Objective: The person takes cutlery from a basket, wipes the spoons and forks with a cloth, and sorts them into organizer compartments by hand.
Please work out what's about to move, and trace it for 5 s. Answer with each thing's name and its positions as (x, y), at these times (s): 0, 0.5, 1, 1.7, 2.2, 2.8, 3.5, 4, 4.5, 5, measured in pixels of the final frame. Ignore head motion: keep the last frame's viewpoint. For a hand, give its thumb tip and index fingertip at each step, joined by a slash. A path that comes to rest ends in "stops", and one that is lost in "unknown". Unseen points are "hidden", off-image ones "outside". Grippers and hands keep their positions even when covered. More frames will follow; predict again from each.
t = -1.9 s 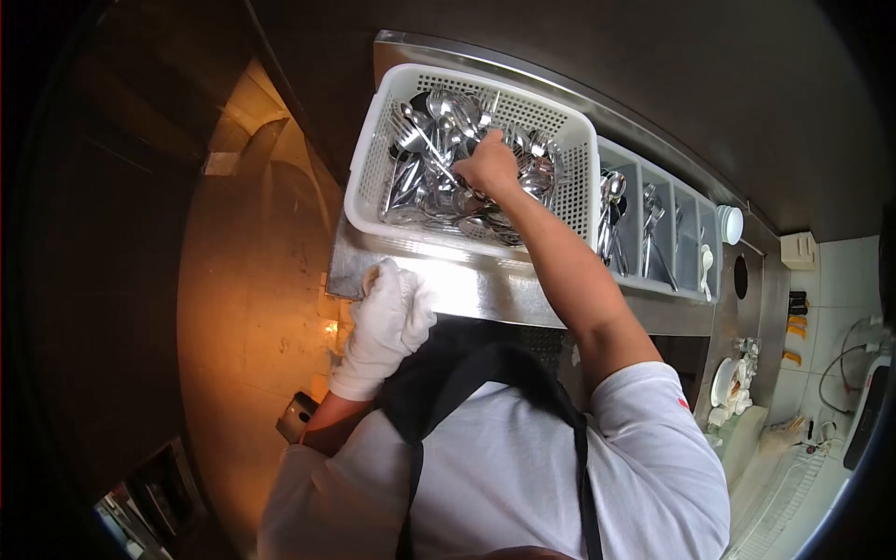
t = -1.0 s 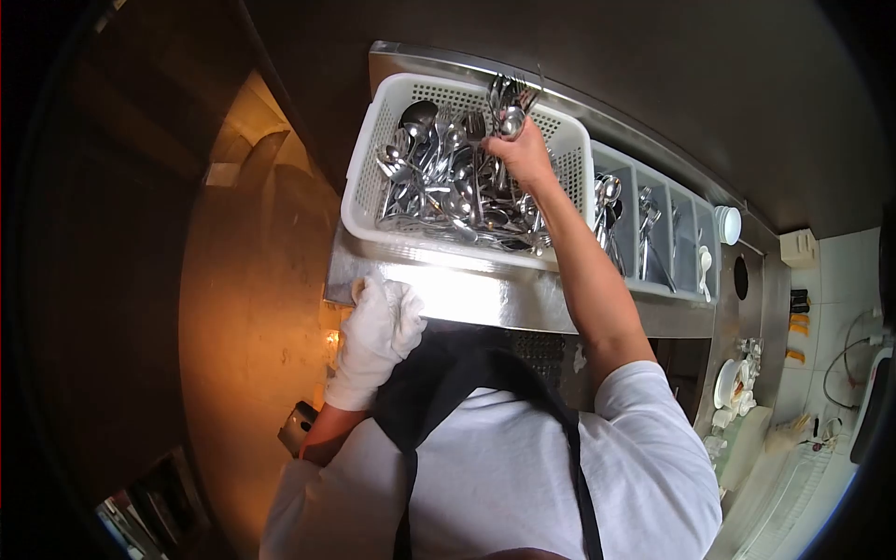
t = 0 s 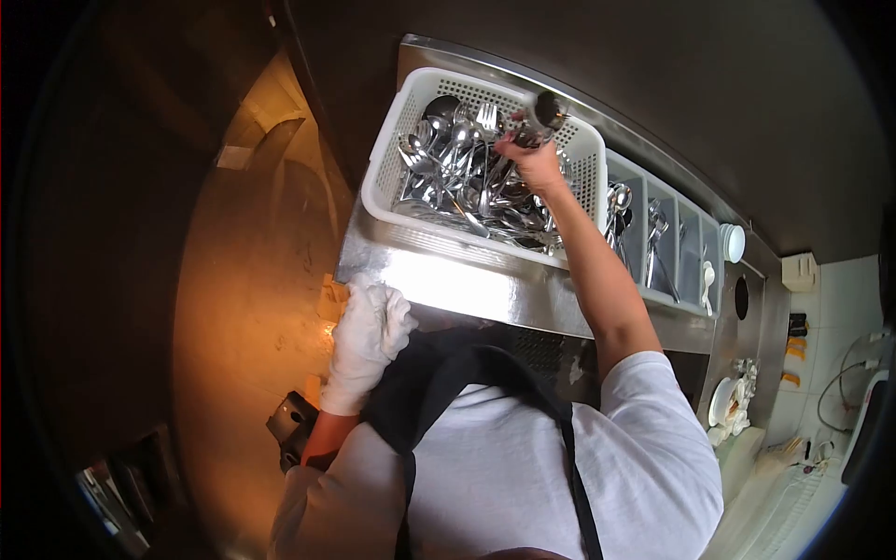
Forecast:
bunch of metal spoons and forks: (532, 130) (510, 121) (480, 129) (429, 153) (490, 129) (582, 145) (604, 140) (605, 139) (524, 152) (499, 159)
white cloth: (368, 340) (378, 341) (376, 344) (376, 339) (367, 344) (375, 330) (375, 316) (388, 303) (396, 316) (404, 318)
left hand: (400, 296)/(398, 304) (398, 294)/(406, 315) (398, 297)/(400, 310) (411, 304)/(397, 308) (397, 301)/(390, 304) (409, 292)/(400, 299) (375, 250)/(400, 284) (384, 235)/(415, 272) (432, 279)/(445, 270) (443, 291)/(441, 273)
right hand: (496, 144)/(507, 130) (494, 132)/(510, 140) (479, 146)/(495, 128) (425, 181)/(445, 161) (478, 147)/(478, 133) (554, 166)/(556, 142) (556, 139)/(568, 114) (574, 140)/(582, 137) (519, 170)/(533, 162) (487, 164)/(519, 149)

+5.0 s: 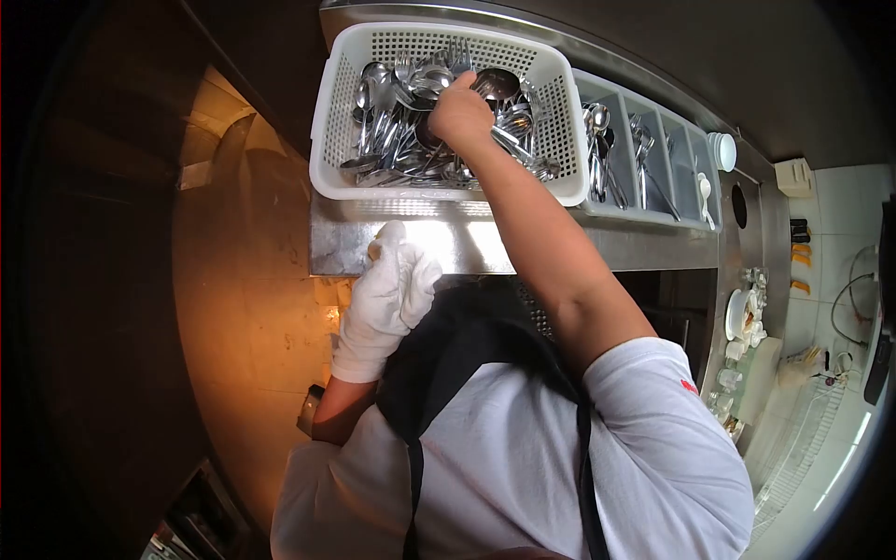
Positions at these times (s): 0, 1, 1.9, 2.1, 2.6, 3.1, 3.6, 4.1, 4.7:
bunch of metal spoons and forks: (455, 101) (497, 49) (592, 78) (618, 138) (610, 281) (606, 305) (626, 327) (649, 348) (643, 347)
white cloth: (388, 298) (388, 320) (375, 322) (389, 255) (532, 341) (558, 354) (592, 380) (625, 393) (616, 388)
left hand: (422, 259)/(416, 239) (430, 287)/(421, 265) (390, 276)/(414, 274) (457, 237)/(458, 218) (592, 349)/(600, 316) (587, 314)/(610, 308) (612, 350)/(625, 350) (649, 375)/(652, 373) (640, 382)/(640, 375)
right hand: (443, 109)/(475, 85) (477, 52)/(529, 36) (549, 80)/(557, 65) (574, 152)/(575, 124) (572, 316)/(596, 274) (688, 334)/(674, 313) (719, 312)/(709, 292) (707, 340)/(702, 307) (685, 296)/(682, 279)

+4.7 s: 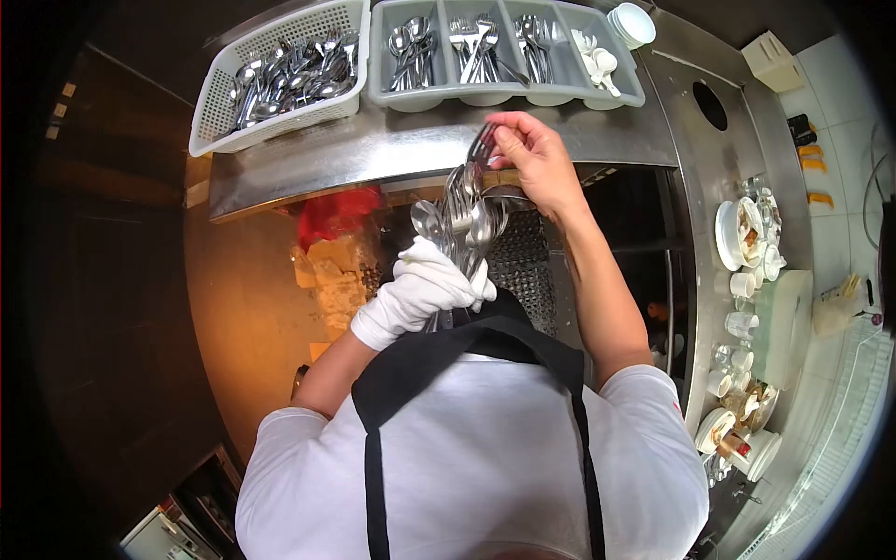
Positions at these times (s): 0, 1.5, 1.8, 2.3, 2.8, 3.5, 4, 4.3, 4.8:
bunch of metal spoons and forks: (459, 231) (452, 235) (449, 224) (445, 229) (451, 229) (309, 99) (223, 52) (398, 150) (421, 148)
white cloth: (420, 288) (418, 299) (413, 289) (402, 288) (414, 292) (369, 200) (503, 193) (476, 252) (450, 191)
left hand: (470, 284)/(472, 276) (441, 287)/(449, 283) (453, 290)/(461, 286) (414, 246)/(406, 253) (461, 297)/(464, 296) (281, 159)/(283, 155) (226, 118)/(221, 100) (430, 202)/(427, 202) (446, 212)/(453, 211)
right hand: (486, 141)/(487, 125) (489, 245)/(498, 194) (505, 212)/(506, 184) (479, 218)/(478, 200) (472, 224)/(483, 188) (491, 261)/(491, 234) (620, 216)/(603, 212) (552, 197)/(533, 189) (484, 103)/(491, 107)

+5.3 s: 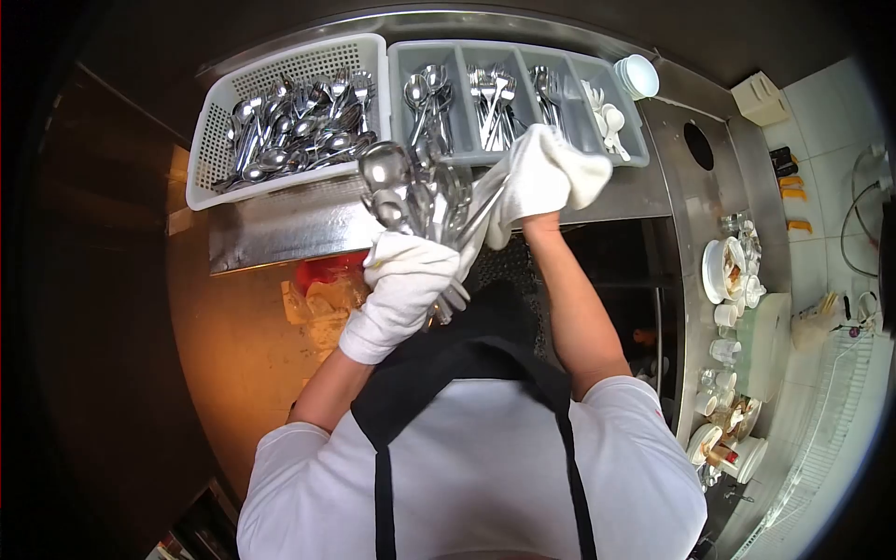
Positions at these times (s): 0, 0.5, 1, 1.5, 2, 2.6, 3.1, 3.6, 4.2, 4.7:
bunch of metal spoons and forks: (423, 213) (436, 158) (435, 159) (446, 175) (458, 180) (481, 161) (481, 174) (480, 160) (455, 180) (411, 175)
white cloth: (455, 238) (464, 211) (463, 207) (487, 206) (492, 217) (499, 212) (511, 211) (499, 217) (500, 213) (441, 223)
metal table fork: hidden hidden hidden hidden hidden hidden hidden (544, 139) (523, 172) hidden
left hand: (431, 265)/(442, 271) (467, 206)/(478, 199) (465, 214)/(474, 209) (483, 222)/(491, 221) (492, 224)/(498, 223) (517, 219)/(522, 221) (510, 225)/(522, 229) (510, 213)/(520, 215) (483, 240)/(489, 242) (451, 226)/(462, 227)
right hand: (518, 151)/(529, 133) (483, 175)/(484, 175) (482, 173)/(482, 166) (514, 135)/(513, 126) (522, 159)/(536, 152) (531, 185)/(540, 162) (550, 144)/(549, 134) (522, 169)/(523, 173) (537, 134)/(538, 126) (450, 138)/(444, 152)

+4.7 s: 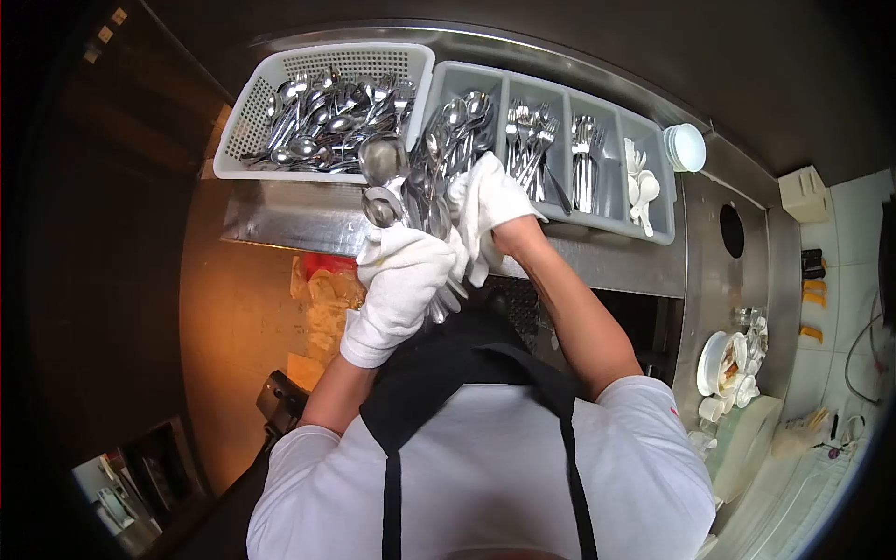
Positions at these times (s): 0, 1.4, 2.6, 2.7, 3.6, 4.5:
bunch of metal spoons and forks: (416, 207) (406, 207) (431, 206) (436, 207) (489, 220) (506, 212)
white cloth: (437, 259) (429, 259) (449, 268) (461, 264) (497, 268) (529, 252)
metal tablespoon: hidden hidden (511, 174) (551, 177) hidden hidden
left hand: (442, 267)/(453, 271) (371, 250)/(360, 254) (474, 265)/(478, 278) (465, 263)/(469, 278) (484, 258)/(491, 265) (520, 264)/(518, 275)
right hand: (470, 175)/(462, 186) (444, 205)/(442, 204) (464, 225)/(472, 208) (520, 206)/(509, 204) (537, 218)/(549, 195) (571, 203)/(594, 181)

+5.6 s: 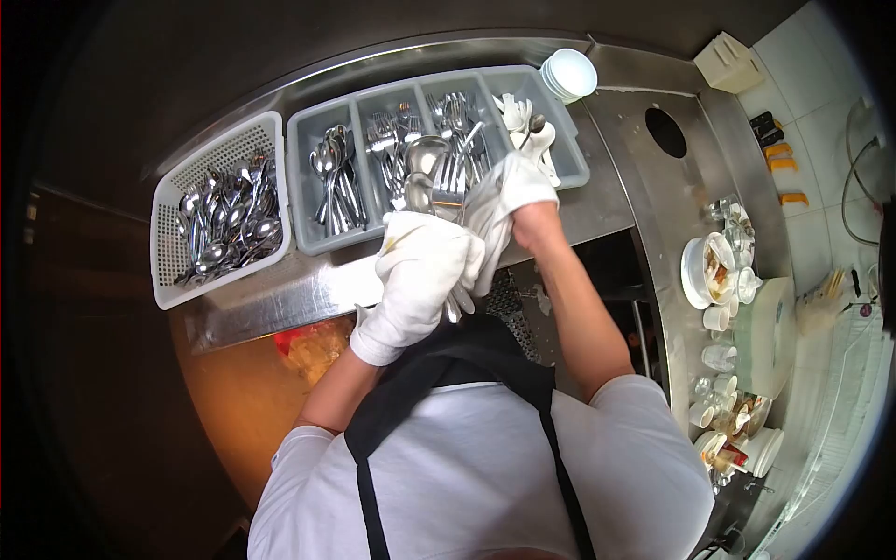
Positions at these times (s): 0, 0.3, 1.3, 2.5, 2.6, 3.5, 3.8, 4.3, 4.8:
bunch of metal spoons and forks: (437, 193) (440, 195) (450, 200) (446, 199) (442, 205) (378, 209) (406, 219) (408, 204) (384, 204)
white cloth: (451, 255) (447, 257) (473, 246) (452, 246) (459, 256) (404, 265) (421, 269) (414, 267) (402, 271)
long thin metal spoon: (524, 143) (515, 139) (524, 118) stops
large metal serving fork: hidden hidden hidden hidden hidden hidden (475, 185) (468, 166) (441, 127)
left hand: (470, 249)/(470, 277) (447, 247)/(454, 267) (468, 265)/(474, 255) (457, 251)/(463, 266) (459, 256)/(470, 274) (402, 262)/(414, 259) (424, 262)/(433, 272) (434, 255)/(441, 265) (418, 253)/(431, 259)
right hand: (510, 164)/(497, 166) (474, 195)/(481, 197) (554, 160)/(550, 158) (497, 165)/(506, 148) (512, 164)/(508, 157) (424, 235)/(425, 223) (459, 187)/(457, 179) (445, 206)/(450, 206) (425, 224)/(421, 204)

